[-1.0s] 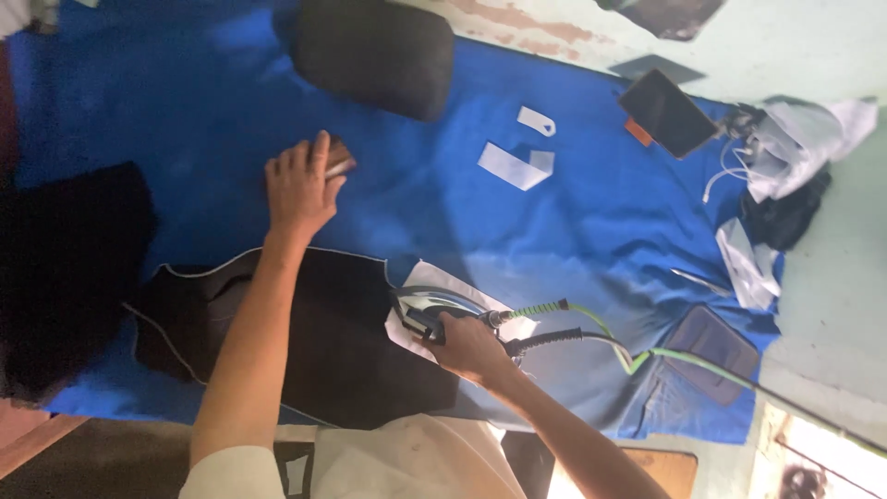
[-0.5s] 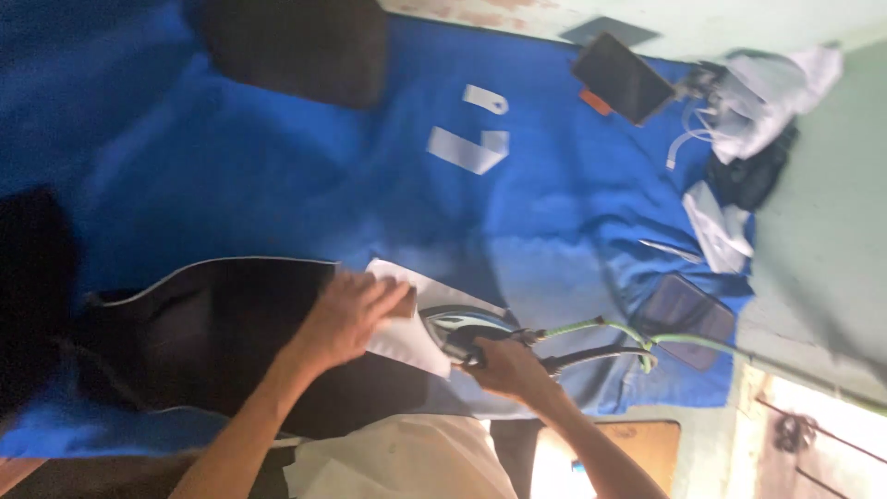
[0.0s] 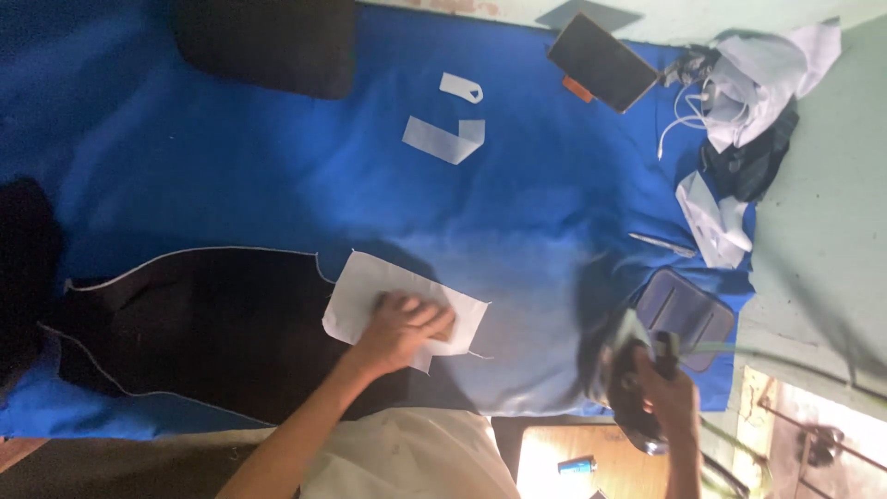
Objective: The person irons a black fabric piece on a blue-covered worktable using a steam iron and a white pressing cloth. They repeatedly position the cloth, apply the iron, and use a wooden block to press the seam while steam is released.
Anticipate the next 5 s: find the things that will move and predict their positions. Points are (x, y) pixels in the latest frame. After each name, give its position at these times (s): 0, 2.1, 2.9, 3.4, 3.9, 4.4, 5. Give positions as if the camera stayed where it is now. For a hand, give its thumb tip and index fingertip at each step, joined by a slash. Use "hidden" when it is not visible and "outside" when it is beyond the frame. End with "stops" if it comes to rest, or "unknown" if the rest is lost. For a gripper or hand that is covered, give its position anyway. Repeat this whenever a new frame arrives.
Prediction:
wooden block: (427, 322) (428, 217) stops
black fabric panel with white edging: (222, 333) outside (114, 258) (73, 223) stops
left hand: (419, 321)/(450, 312) outside (205, 416)/(192, 406) (135, 497)/(133, 494) outside outside outside
right hand: (639, 352)/(637, 377) (204, 350)/(216, 332) (338, 357)/(348, 350) (367, 382)/(372, 362) (323, 415)/(329, 393) (298, 467)/(297, 446) (315, 465)/(327, 436)

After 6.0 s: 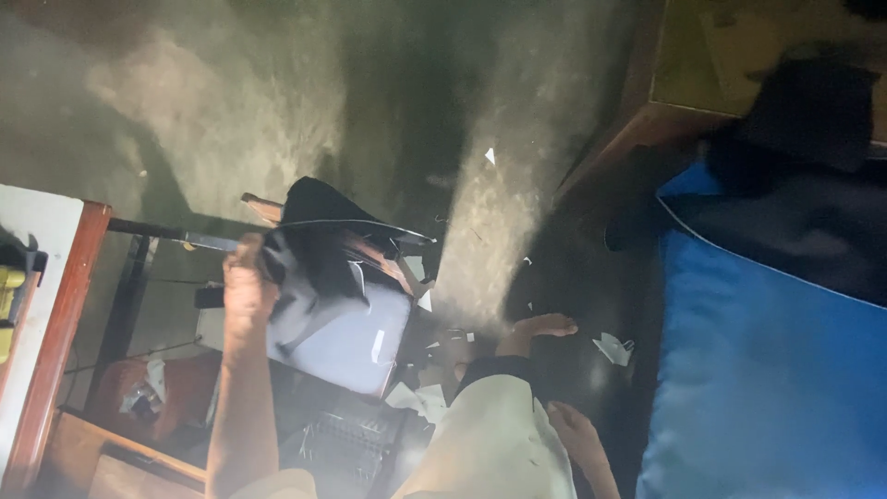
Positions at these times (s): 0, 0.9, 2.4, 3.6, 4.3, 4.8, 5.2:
black fabric panel with white edging: (316, 263) (712, 273) (753, 444) (767, 411) (825, 428) stops
left hand: (262, 265)/(263, 237) (766, 368)/(744, 380) (834, 366)/(850, 338) (714, 398)/(743, 396) (779, 391)/(794, 388) (799, 395)/(781, 401) outside
right hand: (551, 406)/(550, 404) (678, 361)/(714, 331) (678, 487)/(668, 485) outside outside outside outside

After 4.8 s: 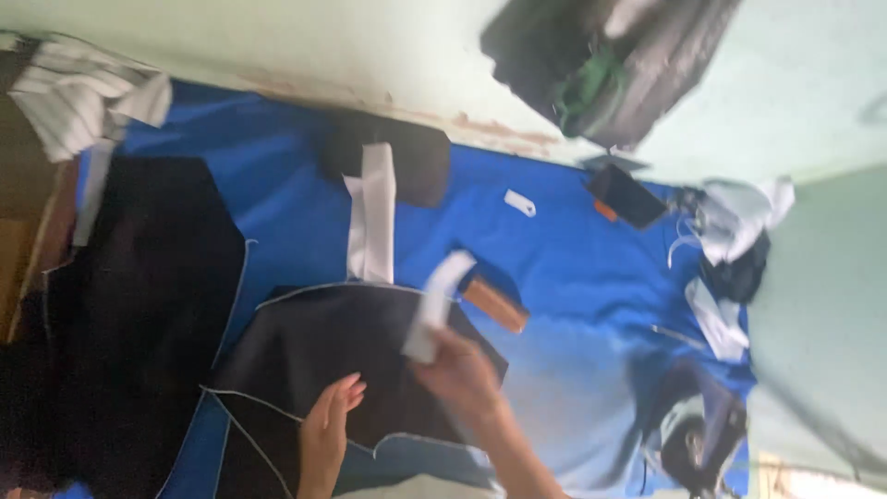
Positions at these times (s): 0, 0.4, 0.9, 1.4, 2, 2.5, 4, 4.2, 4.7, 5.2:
white interfacing strip: (437, 305) (384, 356) (393, 384) (331, 418) (433, 359) (435, 380) (511, 434) (528, 451) outside (554, 498)
tailor's scissors: hidden hidden hidden hidden outside outside (426, 482) (457, 490) outside outside
small folded black cloth: (31, 409) (31, 409) (31, 409) (31, 409) (31, 409) (44, 381) hidden hidden hidden hidden
left hand: (339, 393)/(354, 379) (375, 389)/(360, 349) (349, 434)/(351, 433) (299, 476)/(309, 468) outside (55, 396)/(73, 393) outside outside outside outside
right hand: (439, 329)/(432, 324) (400, 366)/(387, 362) (411, 408)/(413, 428) (343, 428)/(303, 445) (400, 384)/(386, 377) (400, 389)/(390, 381) (570, 460)/(553, 436) (590, 481)/(573, 454) outside outside

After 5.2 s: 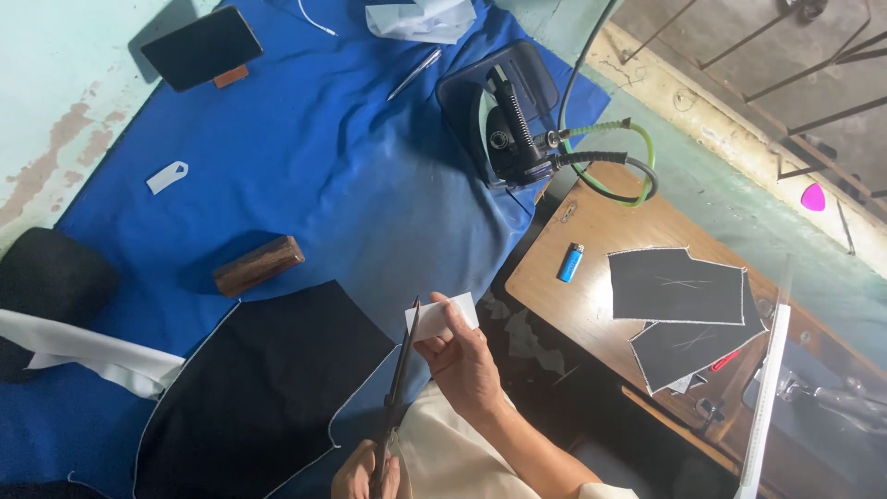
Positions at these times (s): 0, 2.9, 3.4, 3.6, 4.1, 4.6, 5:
white interfacing strip: (441, 317) (400, 341) (425, 346) (518, 353) (309, 416) (373, 356) (376, 357)
right hand: (450, 313)/(433, 300) (391, 353)/(383, 349) (461, 347)/(457, 332) (497, 351)/(503, 344) (289, 433)/(285, 422) (389, 342)/(400, 332) (393, 336)/(418, 325)

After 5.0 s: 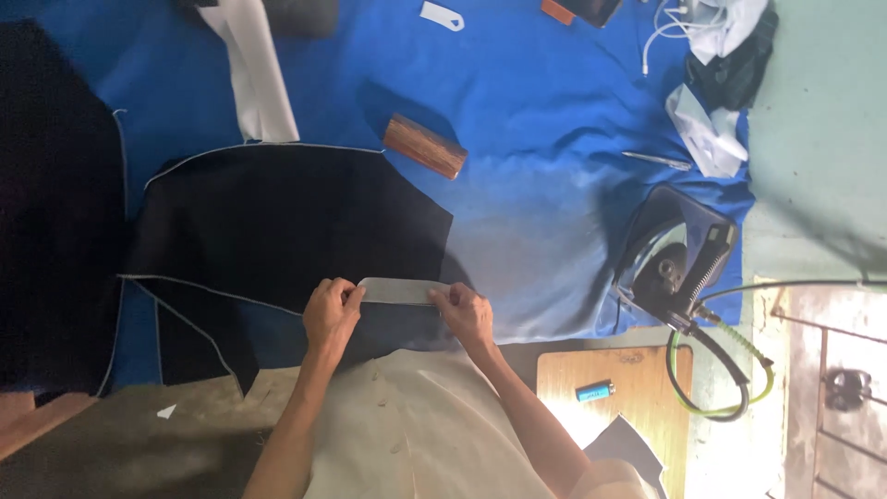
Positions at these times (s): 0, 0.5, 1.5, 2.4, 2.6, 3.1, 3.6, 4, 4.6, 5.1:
steam iron: (676, 272) (676, 272) (676, 272) (676, 272) (683, 273) (632, 297) (480, 311) (475, 317) (472, 321) (533, 329)
left hand: (360, 291)/(353, 296) (352, 296)/(349, 296) (408, 327)/(412, 299) (406, 325)/(409, 300) (407, 326)/(409, 300) (408, 328)/(414, 300) (409, 326)/(414, 299) (406, 325)/(409, 297) (343, 314)/(358, 302) (318, 286)/(327, 276)
right hand: (430, 291)/(448, 303) (427, 293)/(448, 299) (428, 291)/(448, 298) (674, 245)/(734, 249) (709, 242)/(741, 259) (620, 264)/(630, 282) (457, 336)/(485, 322) (450, 341)/(472, 327) (452, 341)/(471, 325) (518, 305)/(522, 299)

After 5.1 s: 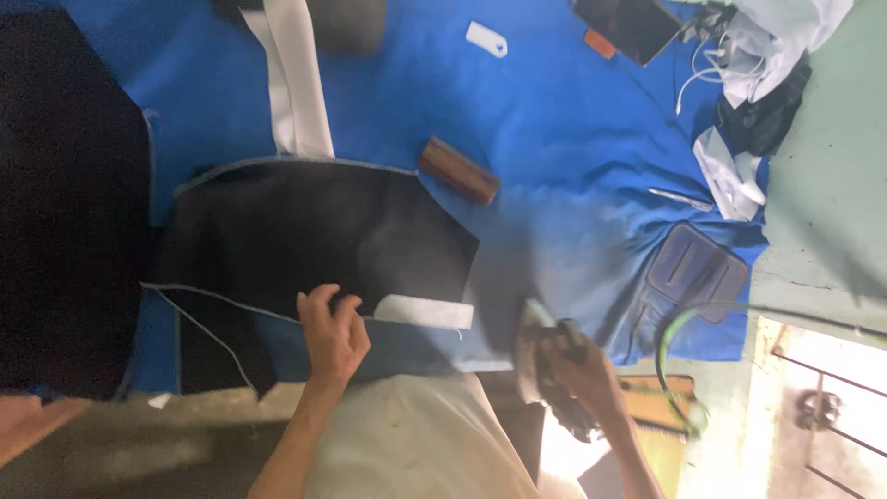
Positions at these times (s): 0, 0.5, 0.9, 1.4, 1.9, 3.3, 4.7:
steam iron: (557, 367) (576, 311) (575, 311) (577, 328) (577, 328) (428, 325) (405, 342)
white pressing cloth: (294, 76) (294, 76) (284, 44) (371, 194) (417, 360) (418, 310) (418, 310)
left hand: (345, 307)/(355, 298) (277, 110)/(265, 120) (280, 67)/(274, 70) (361, 233)/(388, 225) (374, 357)/(369, 367) (341, 308)/(335, 289) (353, 361)/(352, 345)
right hand: (545, 343)/(546, 334) (568, 303)/(576, 312) (568, 296)/(576, 315) (428, 297)/(480, 229) (473, 357)/(470, 353) (407, 357)/(426, 328) (368, 344)/(393, 312)

